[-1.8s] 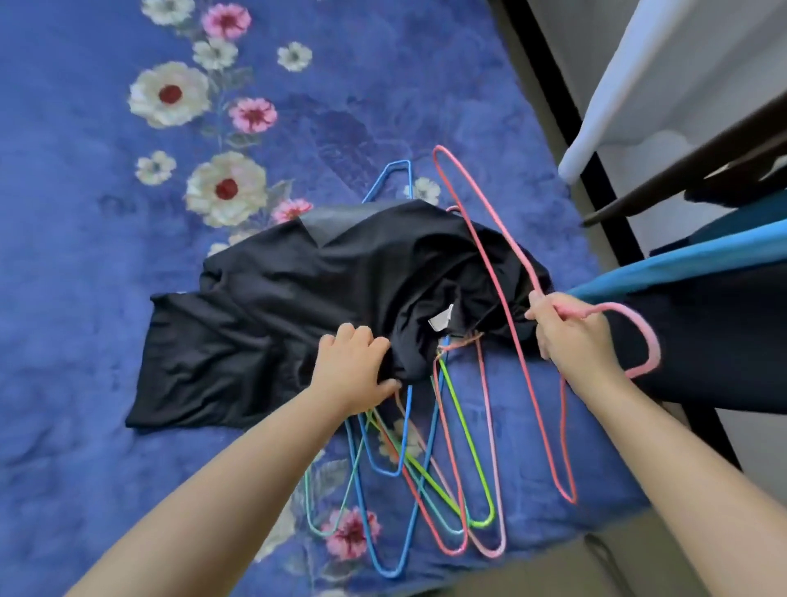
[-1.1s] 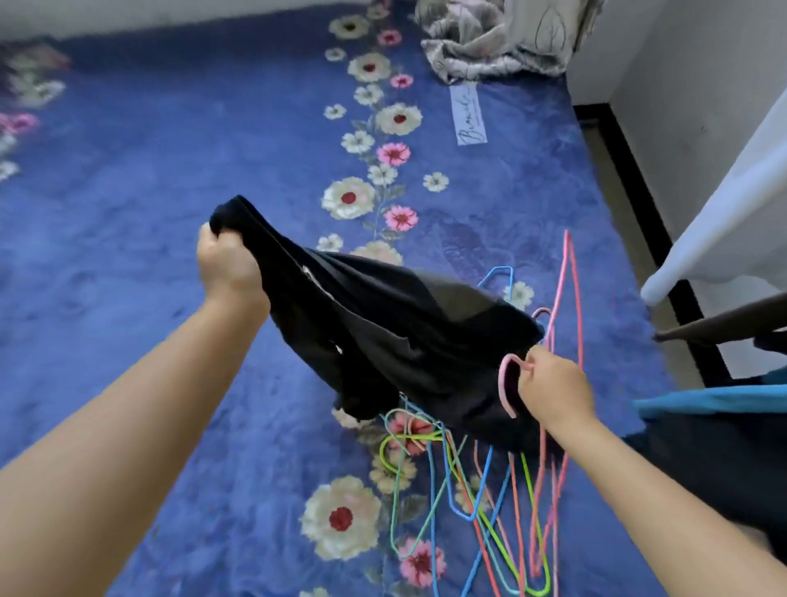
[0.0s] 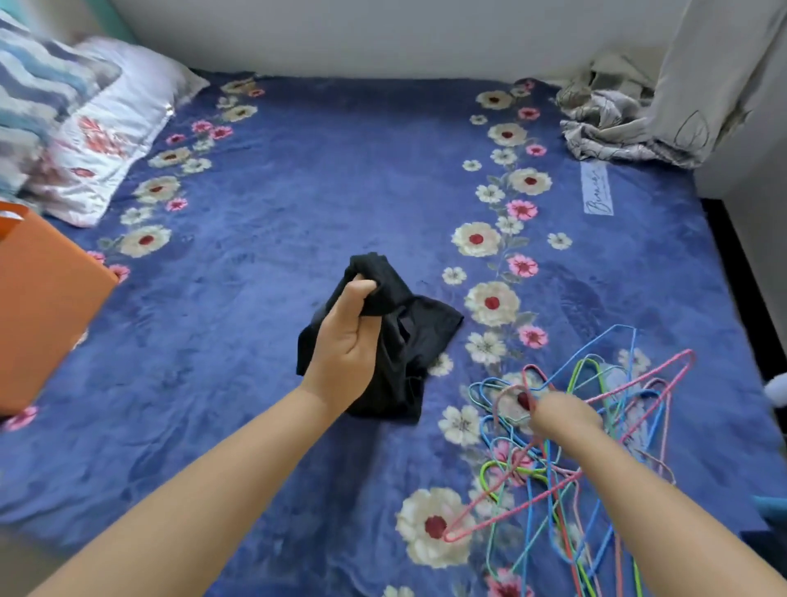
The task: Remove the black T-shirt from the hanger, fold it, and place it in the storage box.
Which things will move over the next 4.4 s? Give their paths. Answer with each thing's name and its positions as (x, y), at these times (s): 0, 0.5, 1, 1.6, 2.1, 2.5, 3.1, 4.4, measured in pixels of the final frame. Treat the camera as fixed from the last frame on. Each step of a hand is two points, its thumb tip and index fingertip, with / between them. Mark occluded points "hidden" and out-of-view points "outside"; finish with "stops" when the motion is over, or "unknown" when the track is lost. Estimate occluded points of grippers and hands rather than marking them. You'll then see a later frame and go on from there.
black T-shirt: (391, 345) (396, 359) (386, 353) (133, 317) hidden hidden hidden (180, 178)
pink clothes hanger: (572, 443) (572, 467) (571, 459) stops
left hand: (380, 300)/(391, 296) (376, 362)/(391, 360) (376, 245)/(378, 269) outside unknown
right hand: (537, 410)/(544, 409) (528, 435)/(539, 434) (421, 382)/(433, 319) outside unknown

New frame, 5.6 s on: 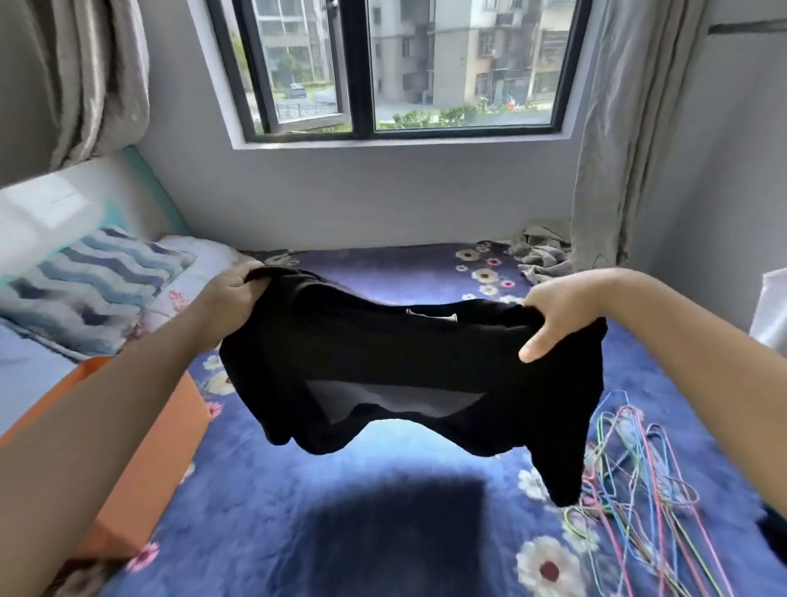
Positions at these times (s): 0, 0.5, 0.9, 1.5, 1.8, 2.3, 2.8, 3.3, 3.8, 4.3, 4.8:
black T-shirt: (406, 382) outside (318, 498) (345, 468) (348, 435) (359, 485) (357, 478) (361, 444) (361, 447) (360, 441) (363, 476)
left hand: (274, 273)/(293, 275) (187, 367)/(203, 362) (236, 368)/(236, 372) (281, 377)/(286, 383) (294, 350)/(291, 358) (355, 409)/(350, 406) (369, 400)/(368, 390) (321, 378)/(321, 377) (324, 373)/(320, 369) (365, 395)/(365, 383) (395, 418)/(390, 411)
right hand: (513, 355)/(532, 336) (492, 438)/(487, 409) (486, 393)/(482, 386) (472, 384)/(474, 379) (467, 359)/(470, 362) (478, 407)/(503, 413) (491, 412)/(501, 396) (409, 369)/(414, 374) (417, 365)/(418, 364) (472, 387)/(490, 389) (499, 414)/(501, 414)

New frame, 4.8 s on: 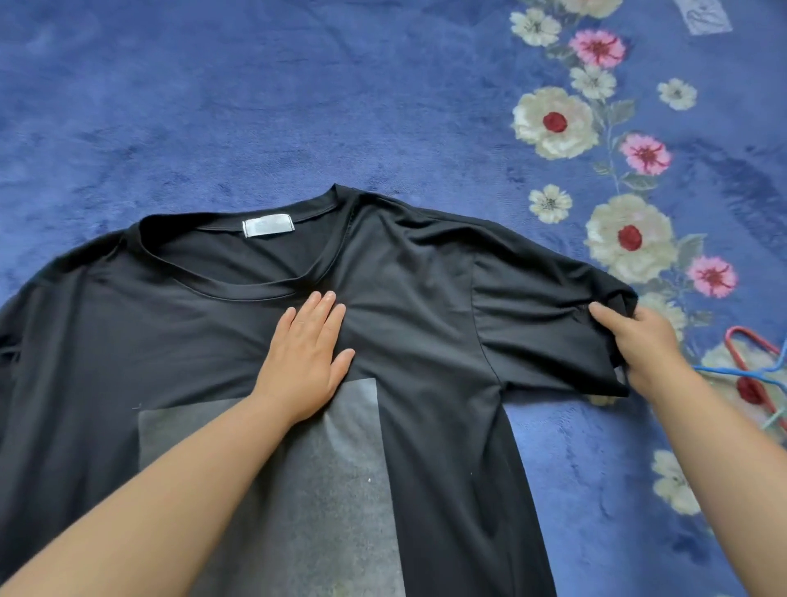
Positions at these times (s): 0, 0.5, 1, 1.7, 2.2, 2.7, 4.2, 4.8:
black T-shirt: (295, 505) (272, 530) (272, 530) (281, 500) (299, 509) (299, 509) (189, 564) (262, 526)
left hand: (346, 351)/(329, 322) (235, 360)/(238, 349) (264, 364)/(251, 337) (273, 339)/(256, 306) (274, 339)/(258, 301) (281, 337)/(266, 305) outside (8, 528)/(51, 445)
right hand: (582, 306)/(585, 303) (390, 286)/(421, 226) (459, 384)/(444, 344) (446, 212)/(454, 231) (430, 218)/(444, 201) (354, 326)/(367, 290) (164, 451)/(176, 398) (192, 409)/(181, 403)

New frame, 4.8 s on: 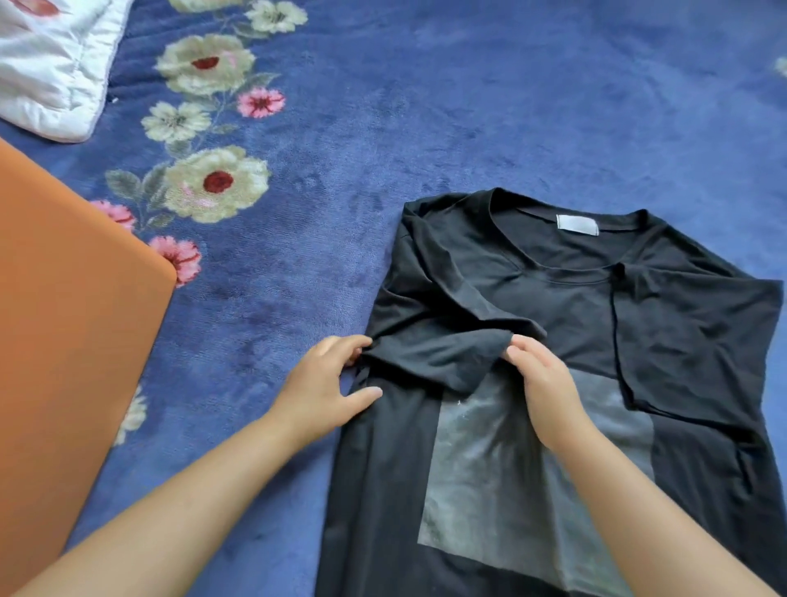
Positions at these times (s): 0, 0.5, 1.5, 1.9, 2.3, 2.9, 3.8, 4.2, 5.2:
black T-shirt: (529, 474) (533, 471) (511, 397) (513, 395) (512, 392) (521, 430) (516, 496) (542, 554) outside
left hand: (386, 386)/(377, 337) (368, 353)/(363, 319) (309, 311)/(284, 276) (309, 311)/(284, 276) (309, 310)/(284, 276) (309, 310)/(285, 276) (286, 344)/(280, 331) (358, 513)/(328, 464) outside
right hand: (494, 352)/(482, 343) (463, 266)/(454, 275) (370, 201)/(384, 196) (421, 172)/(405, 168) (414, 194)/(412, 190) (435, 239)/(435, 217) (375, 346)/(365, 346) (475, 555)/(474, 507) outside

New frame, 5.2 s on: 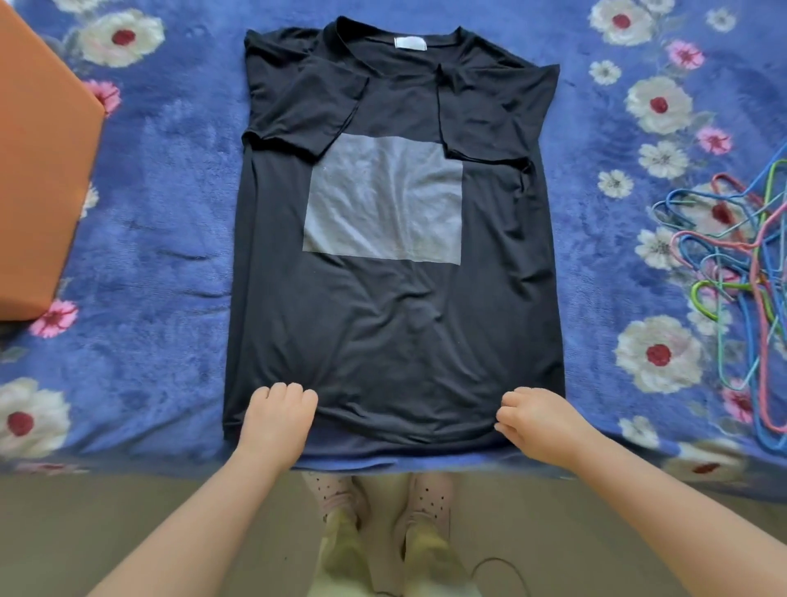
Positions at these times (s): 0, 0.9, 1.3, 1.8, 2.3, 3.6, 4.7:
black T-shirt: (393, 246) (393, 238) (391, 236) (392, 239) (391, 242) (382, 238) (394, 208)
left hand: (268, 450)/(290, 428) (247, 362)/(266, 374) (266, 380)/(258, 378) (211, 418)/(226, 398) (127, 462)/(193, 411) (204, 401)/(227, 390) (186, 173)/(206, 177)
right hand: (519, 450)/(526, 442) (533, 440)/(537, 390) (568, 430)/(543, 396) (559, 427)/(543, 390) (613, 429)/(573, 403) (553, 418)/(530, 400) (597, 205)/(571, 213)

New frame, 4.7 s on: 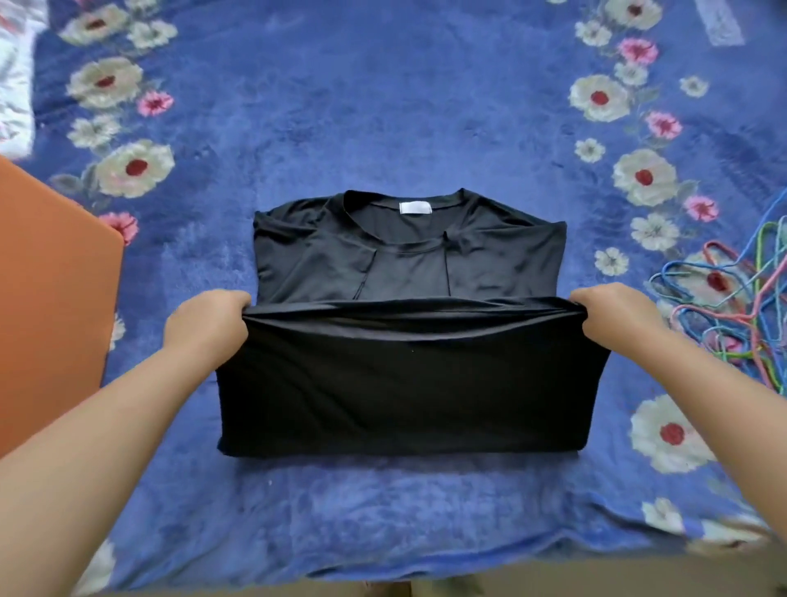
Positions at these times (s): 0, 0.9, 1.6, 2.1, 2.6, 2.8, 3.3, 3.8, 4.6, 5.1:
black T-shirt: (408, 338) (405, 284) (405, 289) (410, 288) (411, 287) (415, 291) (413, 292) (413, 289) (406, 289) (405, 290)
left hand: (212, 324)/(230, 327) (245, 194)/(254, 202) (262, 193)/(255, 183) (387, 255)/(379, 229) (426, 326)/(404, 284) (422, 343)/(404, 302) (313, 338)/(296, 314) (238, 350)/(250, 365) (286, 328)/(289, 308) (505, 234)/(500, 238)
right hand: (598, 310)/(574, 315) (566, 195)/(544, 202) (534, 203)/(537, 192) (538, 284)/(556, 276) (553, 355)/(547, 363) (571, 356)/(567, 363) (515, 367)/(518, 345) (473, 356)/(470, 327) (544, 339)/(573, 315) (544, 350)/(553, 357)

